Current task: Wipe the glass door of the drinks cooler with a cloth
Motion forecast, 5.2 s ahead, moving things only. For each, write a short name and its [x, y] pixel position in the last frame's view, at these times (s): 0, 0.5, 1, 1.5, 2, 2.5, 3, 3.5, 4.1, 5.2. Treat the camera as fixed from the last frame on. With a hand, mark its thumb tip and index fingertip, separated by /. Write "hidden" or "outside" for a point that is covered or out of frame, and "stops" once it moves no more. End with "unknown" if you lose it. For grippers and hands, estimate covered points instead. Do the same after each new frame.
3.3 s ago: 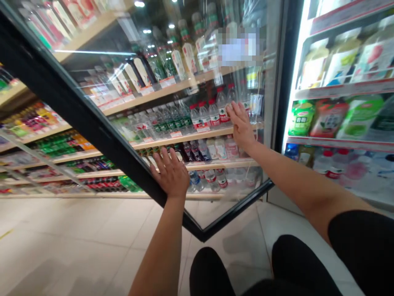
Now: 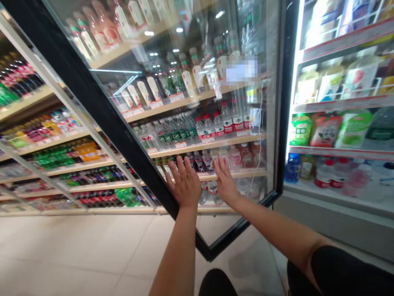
small pale cloth: [219, 165] [205, 142] [196, 134] [195, 153] [194, 147] [198, 134] [199, 134] [204, 140] [215, 150] [257, 118]
right hand: [219, 177]/[213, 160] [212, 155]/[200, 144] [201, 145]/[191, 142] [199, 156]/[188, 150] [199, 152]/[184, 144] [204, 141]/[192, 139] [200, 139]/[194, 134] [206, 146]/[196, 138] [218, 155]/[208, 153] [257, 122]/[254, 110]

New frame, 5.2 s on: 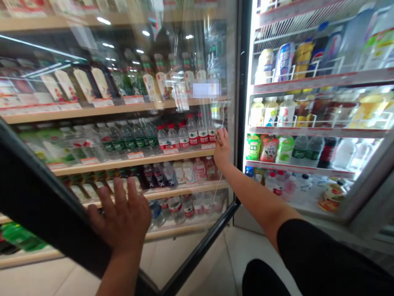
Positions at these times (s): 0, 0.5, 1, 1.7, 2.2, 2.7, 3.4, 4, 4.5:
small pale cloth: [220, 136] [233, 150] [211, 130] [185, 137] [176, 151] [154, 164] [159, 145] [143, 163] [152, 158]
left hand: [145, 198]/[132, 184] [144, 197]/[132, 182] [143, 197]/[132, 183] [139, 198]/[130, 183] [142, 198]/[135, 180] [143, 198]/[136, 178] [142, 197]/[136, 177] [143, 197]/[134, 181] [143, 198]/[133, 181]
right hand: [219, 140]/[217, 128] [232, 148]/[230, 142] [209, 131]/[206, 124] [186, 146]/[175, 138] [176, 159]/[166, 153] [155, 170]/[143, 164] [165, 155]/[155, 137] [154, 166]/[129, 155] [163, 164]/[140, 155]

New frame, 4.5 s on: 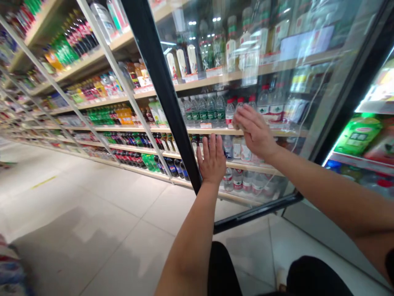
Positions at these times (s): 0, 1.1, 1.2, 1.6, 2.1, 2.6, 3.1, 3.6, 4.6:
small pale cloth: [240, 119] [236, 116] [235, 114] [242, 126] [243, 131] [236, 132] [219, 145] [215, 133] [223, 142]
left hand: [222, 153]/[219, 138] [221, 153]/[219, 138] [221, 154]/[219, 138] [222, 154]/[219, 138] [222, 153]/[218, 137] [224, 154]/[216, 140] [224, 159]/[226, 150] [222, 144]/[224, 127] [228, 152]/[238, 141]
right hand: [246, 127]/[234, 114] [236, 121]/[231, 101] [238, 120]/[229, 103] [247, 129]/[236, 116] [247, 139]/[235, 130] [230, 143]/[234, 121] [242, 131]/[253, 107] [242, 131]/[250, 109] [242, 131]/[249, 110]

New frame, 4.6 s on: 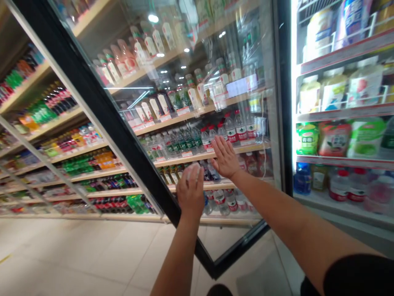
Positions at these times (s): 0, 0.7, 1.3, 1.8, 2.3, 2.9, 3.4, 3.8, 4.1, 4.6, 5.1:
small pale cloth: [194, 173] [182, 162] [187, 158] [201, 165] [204, 173] [185, 153] [178, 150] [178, 148] [195, 157] [187, 149] [173, 138]
left hand: [201, 182]/[206, 170] [189, 174]/[193, 160] [194, 169]/[196, 157] [204, 173]/[208, 159] [207, 176]/[214, 167] [190, 166]/[194, 153] [186, 163]/[189, 150] [186, 162]/[186, 147] [198, 165]/[202, 155] [191, 161]/[196, 148] [188, 156]/[184, 137]

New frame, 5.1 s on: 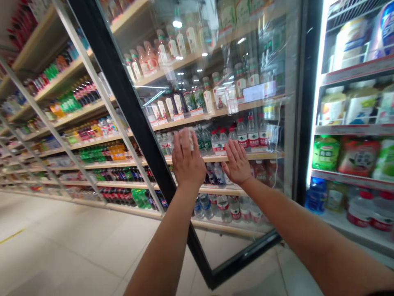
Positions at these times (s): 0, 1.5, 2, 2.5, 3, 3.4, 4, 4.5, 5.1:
small pale cloth: [188, 137] [217, 152] [235, 134] [234, 135] [255, 139] [280, 143] [255, 147] [222, 157] [222, 142]
left hand: [201, 157]/[200, 138] [215, 181]/[215, 166] [210, 177]/[200, 163] unknown
right hand: [223, 163]/[226, 145] [221, 160]/[213, 150] [235, 149]/[227, 136] [231, 148]/[227, 134] [251, 147]/[249, 133] [276, 144]/[279, 136] [251, 151]/[252, 137] [219, 167]/[211, 156] [221, 155]/[215, 144]

